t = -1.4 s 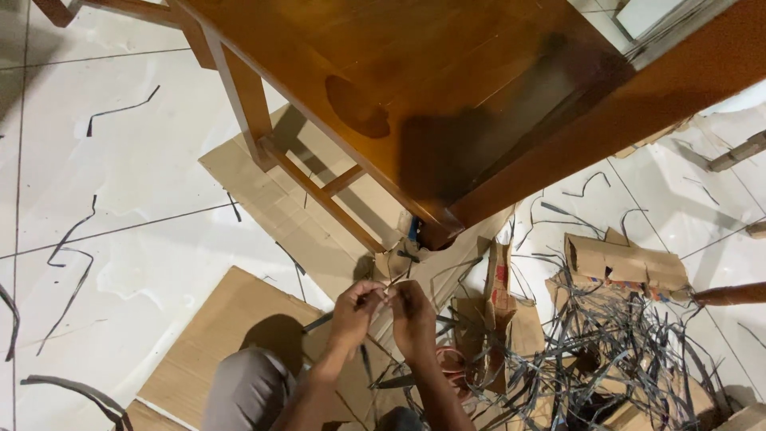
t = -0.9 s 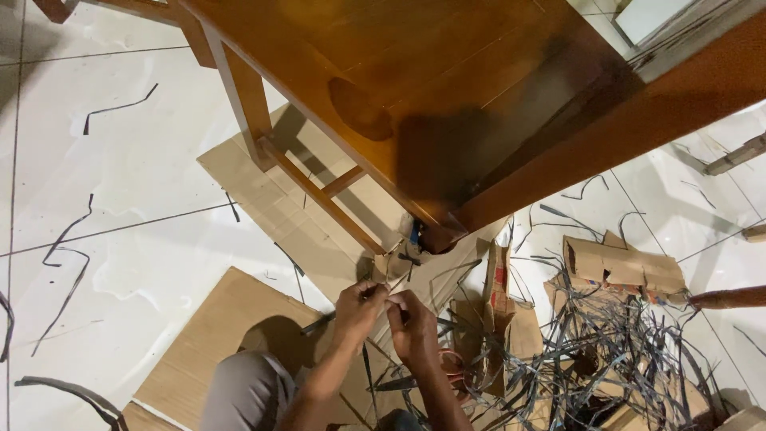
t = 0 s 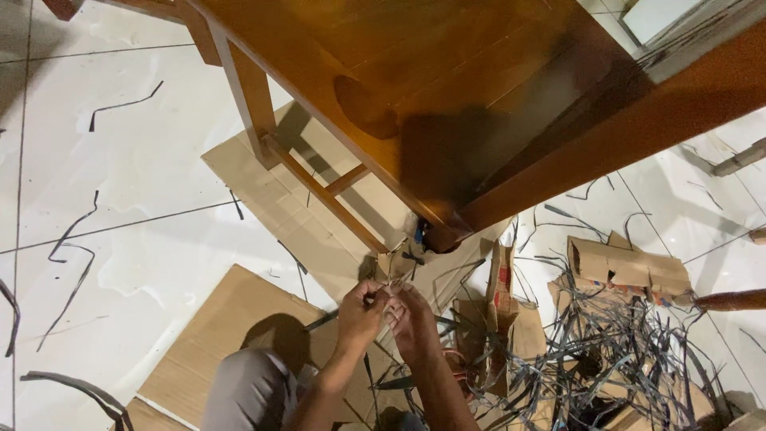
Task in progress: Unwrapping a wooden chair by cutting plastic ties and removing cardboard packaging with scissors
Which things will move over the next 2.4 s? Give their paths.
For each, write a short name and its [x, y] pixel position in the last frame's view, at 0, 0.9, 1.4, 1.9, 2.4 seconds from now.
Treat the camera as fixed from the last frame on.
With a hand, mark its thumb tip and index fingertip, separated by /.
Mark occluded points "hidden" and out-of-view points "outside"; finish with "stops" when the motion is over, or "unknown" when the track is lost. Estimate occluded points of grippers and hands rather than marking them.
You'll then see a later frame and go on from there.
thin pale plastic tie: [390, 290] [392, 271] [403, 270] [397, 278] [394, 274]
left hand: [385, 293]/[386, 298] [380, 266]/[381, 284] [391, 226]/[390, 240] [386, 229]/[383, 247] [378, 243]/[363, 273]
right hand: [395, 288]/[394, 289] [399, 300]/[396, 268] [407, 299]/[397, 276] [406, 298]/[399, 303] [402, 302]/[393, 308]

